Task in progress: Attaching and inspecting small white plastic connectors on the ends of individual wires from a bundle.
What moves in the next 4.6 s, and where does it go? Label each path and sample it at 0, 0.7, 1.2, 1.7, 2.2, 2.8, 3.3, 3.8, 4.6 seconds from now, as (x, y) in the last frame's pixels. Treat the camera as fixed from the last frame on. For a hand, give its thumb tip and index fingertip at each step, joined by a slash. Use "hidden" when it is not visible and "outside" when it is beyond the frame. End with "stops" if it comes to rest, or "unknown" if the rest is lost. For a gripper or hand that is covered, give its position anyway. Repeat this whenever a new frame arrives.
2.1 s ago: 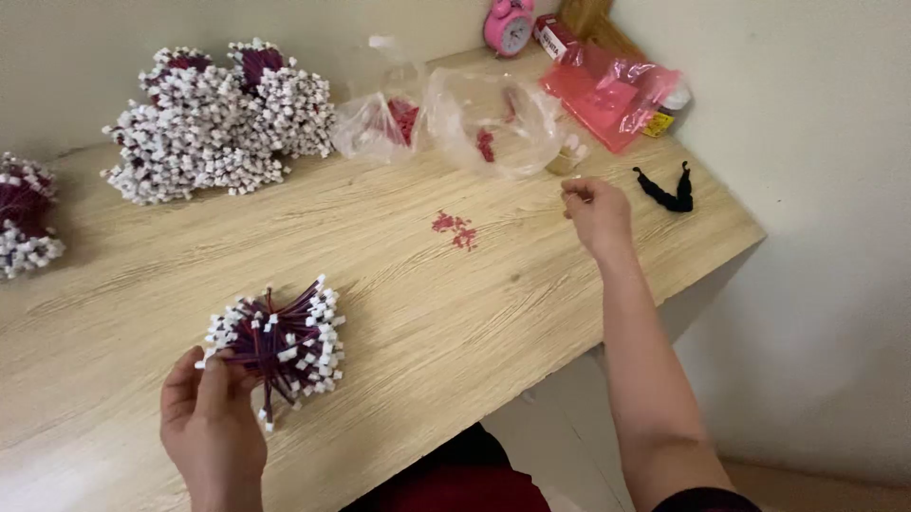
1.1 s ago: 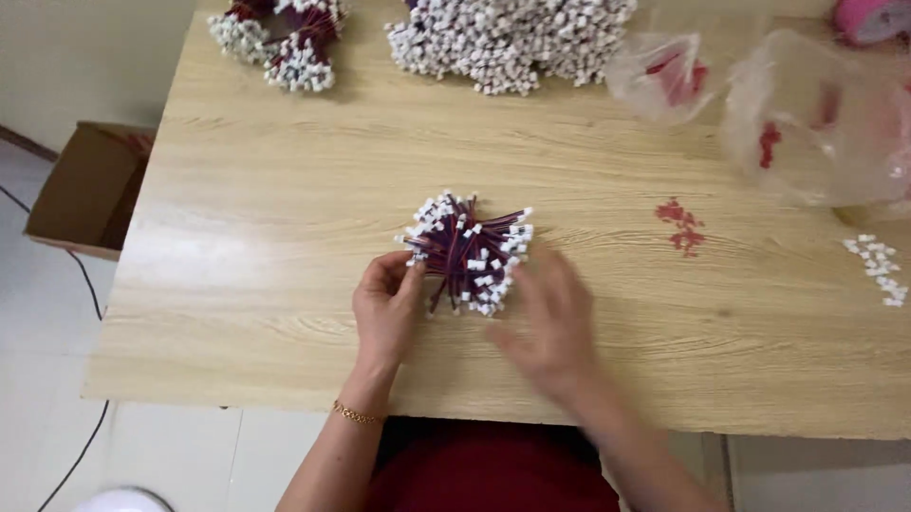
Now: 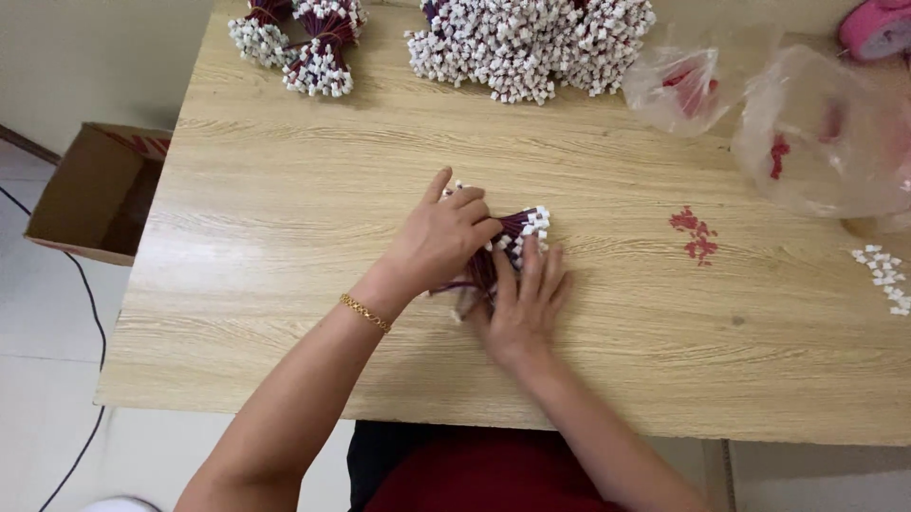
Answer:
bundle of red and blue wires with white connectors: (487, 249) (481, 221) (481, 193) (482, 182) stops
short wire with white connectors: hidden hidden hidden hidden (534, 248) (518, 276) (522, 284) (520, 287) (525, 294)
left hand: (483, 236)/(494, 226) (410, 265)/(431, 216) (434, 200)/(448, 165) (483, 286)/(492, 257) (510, 290)/(510, 271) (463, 282)/(468, 276) (473, 287)/(475, 279) (476, 291)/(476, 280) (480, 293)/(480, 285)
right hand: (472, 295)/(496, 252) (504, 292)/(517, 238) (488, 255)/(496, 202) (515, 198)/(537, 198) (540, 232)/(542, 238) (566, 262)/(579, 245) (694, 275)/(672, 254) (653, 278)/(657, 269) (622, 257)/(623, 255)

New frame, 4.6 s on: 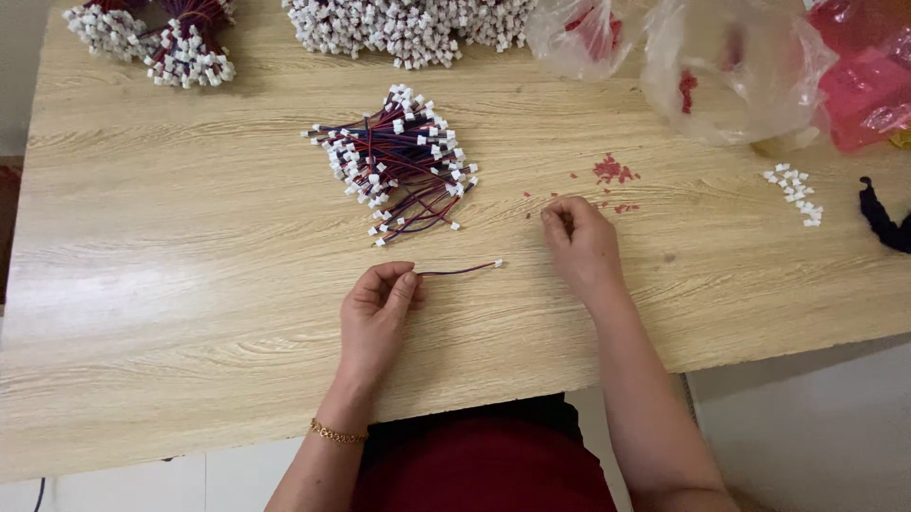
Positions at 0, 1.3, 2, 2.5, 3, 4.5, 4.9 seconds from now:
short wire with white connectors: (458, 270) (454, 264) (455, 254) hidden hidden (436, 296) (436, 296)
left hand: (410, 277)/(410, 268) (408, 277)/(410, 271) (391, 271)/(400, 261) (398, 281)/(388, 263) (403, 282)/(397, 261) (356, 123)/(385, 118) (358, 134)/(374, 134)
right hand: (549, 215)/(551, 213) (530, 210)/(538, 214) (413, 280)/(407, 272) (405, 289)/(399, 281) (409, 290)/(409, 283) (532, 236)/(525, 228) (545, 221)/(543, 211)

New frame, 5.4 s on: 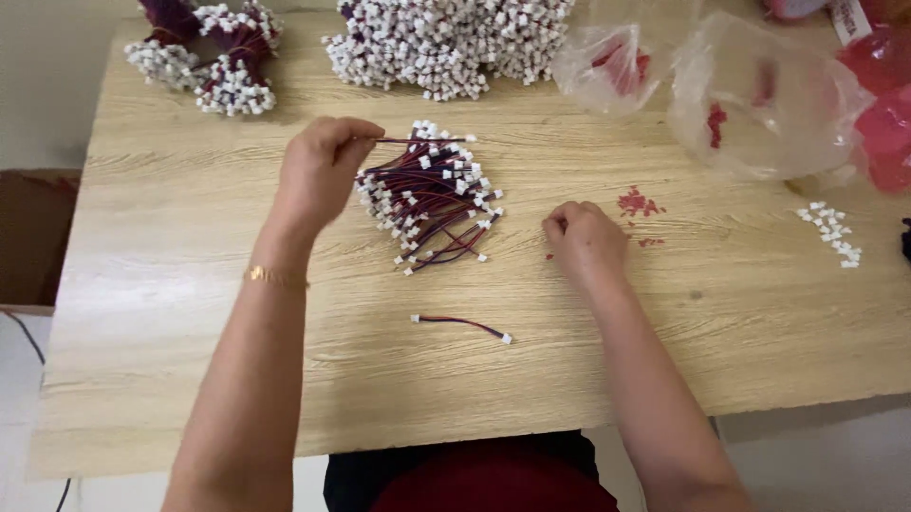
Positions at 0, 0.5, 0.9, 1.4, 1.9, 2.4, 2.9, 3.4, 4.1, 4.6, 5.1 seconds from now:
short wire with white connectors: (424, 139) (454, 248) (476, 290) hidden hidden hidden (426, 319) (449, 318) stops
short wire with white connectors: hidden hidden hidden hidden hidden hidden hidden hidden (438, 271) (467, 257) (467, 266)
left hand: (375, 143)/(381, 134) (396, 275)/(389, 258) (405, 295)/(405, 276) (417, 301)/(407, 276) (421, 300)/(413, 278) (423, 308)/(415, 285) (402, 214)/(412, 208) (408, 198)/(412, 198) (387, 246)/(379, 246) (403, 275)/(406, 265) (416, 284)/(401, 264)
right hand: (550, 225)/(556, 224) (502, 288)/(500, 272) (424, 319)/(420, 307) (423, 311)/(417, 308) (425, 308)/(422, 303) (433, 317)/(422, 305) (434, 316)/(420, 305) (561, 265)/(564, 255) (578, 228)/(579, 235) (440, 297)/(447, 278) (423, 293)/(422, 284)

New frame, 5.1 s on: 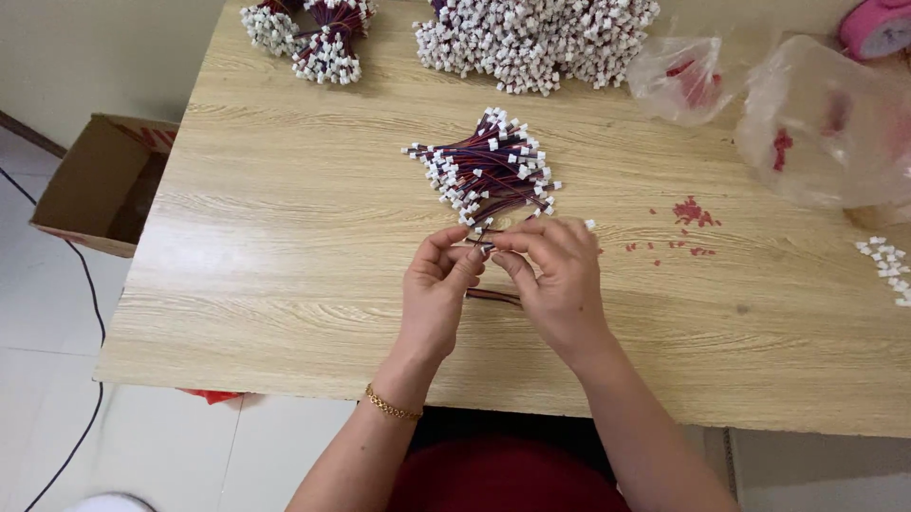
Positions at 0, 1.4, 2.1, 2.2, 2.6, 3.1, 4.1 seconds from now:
short wire with white connectors: (534, 236) hidden hidden hidden hidden (529, 288) (529, 288)
left hand: (478, 250)/(466, 231) (489, 266)/(484, 242) (486, 265)/(480, 237) (483, 264)/(477, 236) (492, 276)/(487, 246) (454, 297)/(448, 264) (432, 274)/(434, 265)
right hand: (493, 251)/(494, 242) (487, 271)/(491, 258) (492, 271)/(495, 261) (492, 271)/(489, 263) (504, 285)/(497, 271) (556, 282)/(546, 263) (634, 254)/(641, 256)

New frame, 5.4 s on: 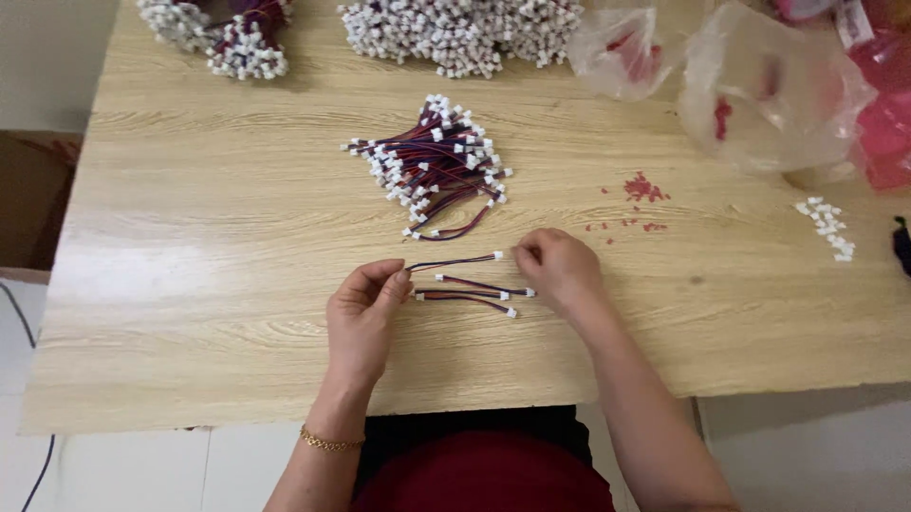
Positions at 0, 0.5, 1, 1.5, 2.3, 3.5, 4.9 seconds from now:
short wire with white connectors: (454, 262) (478, 244) (486, 250) hidden hidden (456, 292) (456, 292)
left hand: (404, 274)/(401, 264) (418, 259)/(408, 239) (427, 265)/(414, 242) (433, 274)/(424, 248) (430, 281)/(427, 258) (413, 157)/(417, 152) (422, 264)/(416, 247)
right hand: (515, 253)/(522, 252) (435, 276)/(431, 257) (433, 266)/(435, 261) (438, 278)/(439, 269) (438, 286)/(428, 277) (570, 233)/(572, 229) (474, 260)/(470, 245)

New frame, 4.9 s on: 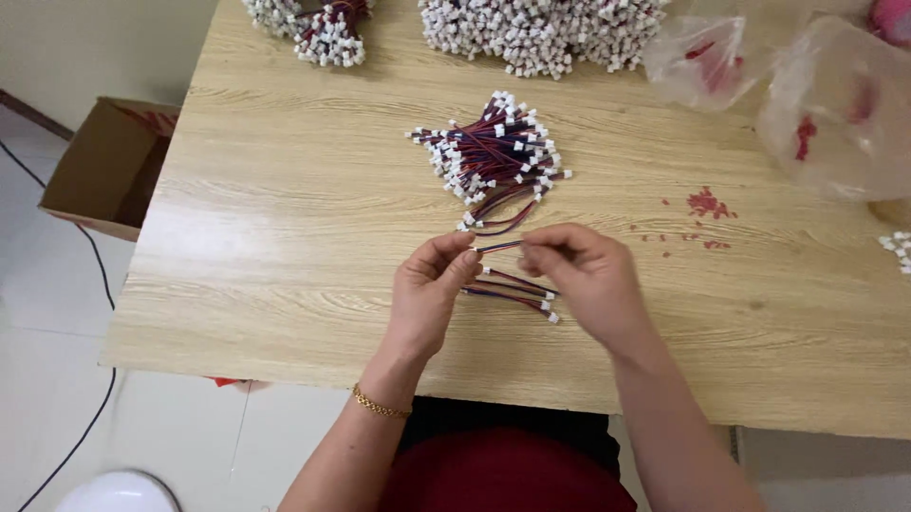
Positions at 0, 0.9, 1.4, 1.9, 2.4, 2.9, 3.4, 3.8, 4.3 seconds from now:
short wire with white connectors: (505, 245) (502, 258) hidden hidden hidden (519, 275) stops
short wire with white connectors: hidden hidden hidden hidden hidden (510, 231) (505, 232) (499, 237) (492, 252)
left hand: (475, 255)/(471, 238) (476, 259)/(466, 237) (474, 264)/(468, 246) (475, 269)/(471, 250) (473, 278)/(470, 257) (464, 241)/(469, 234) (466, 245)/(465, 237) (457, 258)/(457, 248) (455, 258)/(458, 251)
right hand: (529, 255)/(526, 240) (486, 262)/(487, 256) (480, 270)/(480, 257) (477, 277)/(479, 263) (480, 284)/(473, 272) (646, 236)/(653, 230) (637, 228)/(642, 230) (636, 227)/(640, 225) (604, 224)/(601, 224)

